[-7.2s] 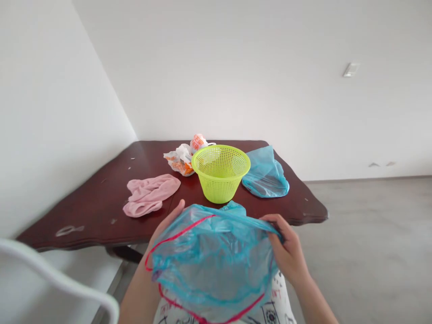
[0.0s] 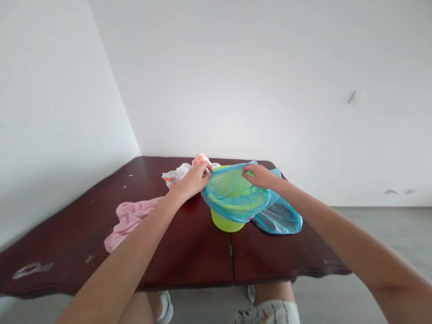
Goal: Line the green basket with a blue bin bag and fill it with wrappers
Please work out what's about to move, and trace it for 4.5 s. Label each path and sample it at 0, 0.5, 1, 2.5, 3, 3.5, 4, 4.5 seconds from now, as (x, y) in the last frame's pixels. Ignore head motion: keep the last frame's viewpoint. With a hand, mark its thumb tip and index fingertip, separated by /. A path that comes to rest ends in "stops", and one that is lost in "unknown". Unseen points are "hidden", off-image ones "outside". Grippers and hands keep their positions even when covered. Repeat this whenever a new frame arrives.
green plastic basket: (231, 200) (233, 198) (234, 198) hidden hidden (231, 209) stops
blue bin bag with red drawstring: (236, 193) (234, 190) (235, 196) hidden hidden (232, 211) stops
right hand: (245, 175)/(242, 177) (243, 170)/(243, 168) (252, 171)/(250, 166) unknown

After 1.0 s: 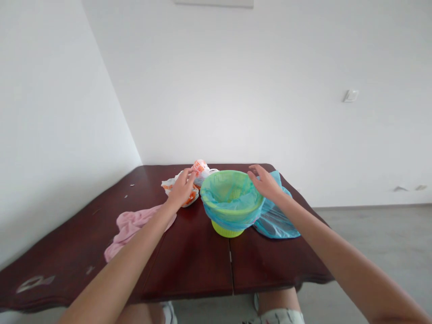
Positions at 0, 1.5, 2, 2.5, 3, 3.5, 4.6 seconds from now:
green plastic basket: (232, 203) hidden hidden (227, 215) stops
blue bin bag with red drawstring: (232, 201) hidden hidden (227, 216) stops
crumpled white and orange wrapper: (202, 170) (202, 170) (202, 170) (202, 170) (206, 172) hidden (230, 216)

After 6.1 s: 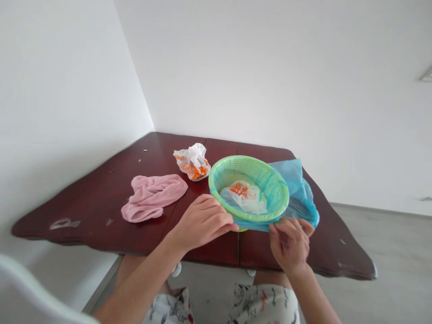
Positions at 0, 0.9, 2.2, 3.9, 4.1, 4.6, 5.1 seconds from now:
green plastic basket: (248, 193) (250, 198) (262, 240) (264, 216) (278, 220) stops
blue bin bag with red drawstring: (251, 198) (249, 188) (260, 240) (262, 201) (270, 196) (274, 198) (288, 202)
left hand: (236, 227)/(230, 223) (212, 171)/(203, 179) (229, 237)/(224, 237) (258, 217)/(251, 215) (257, 208)/(253, 209) (256, 200)/(254, 200) (258, 203)/(260, 202)
right hand: (274, 224)/(274, 230) (291, 196)/(289, 197) (314, 272)/(305, 257) (276, 171)/(276, 171) (287, 161)/(282, 158) (286, 174)/(275, 176) (336, 182)/(323, 173)

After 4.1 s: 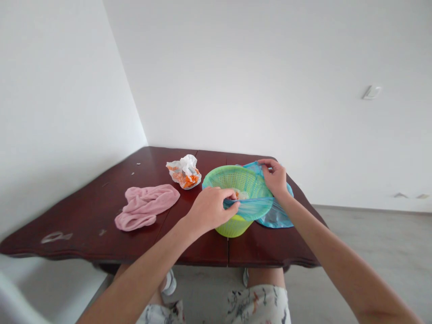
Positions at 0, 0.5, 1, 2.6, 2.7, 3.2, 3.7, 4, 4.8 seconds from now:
blue bin bag with red drawstring: (250, 194) (251, 195) (261, 196) (241, 198) (241, 200) (242, 198) (241, 196) (243, 198) (246, 200)
left hand: (237, 204)/(234, 206) (237, 197)/(235, 198) (237, 199)/(238, 198) (201, 196)/(197, 187) (201, 196)/(198, 188) (201, 175)/(197, 177) (202, 178)/(195, 173) (252, 234)/(252, 226) (205, 210)/(215, 218)
right hand: (262, 165)/(259, 163) (258, 174)/(251, 177) (293, 177)/(284, 171) (273, 206)/(272, 204) (274, 210)/(275, 211) (285, 205)/(293, 216) (284, 198)/(281, 193) (277, 198)/(271, 191) (285, 195)/(295, 202)

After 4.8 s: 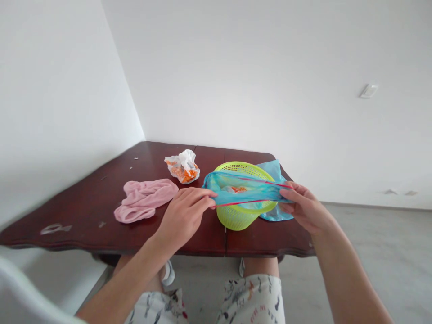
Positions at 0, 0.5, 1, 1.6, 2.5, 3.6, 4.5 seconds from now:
blue bin bag with red drawstring: (243, 192) (236, 184) (241, 180) (244, 183) (248, 198) (244, 196) (244, 191)
left hand: (204, 202)/(213, 209) (185, 181)/(185, 190) (195, 139)/(191, 155) (193, 116)/(215, 118) (263, 174)/(243, 189) (251, 173)/(252, 179) (232, 193)/(239, 192)
right hand: (280, 188)/(290, 195) (309, 168)/(313, 174) (300, 173)/(286, 169) (312, 149)/(300, 162) (254, 172)/(238, 160) (254, 170)/(244, 177) (270, 157)/(273, 166)

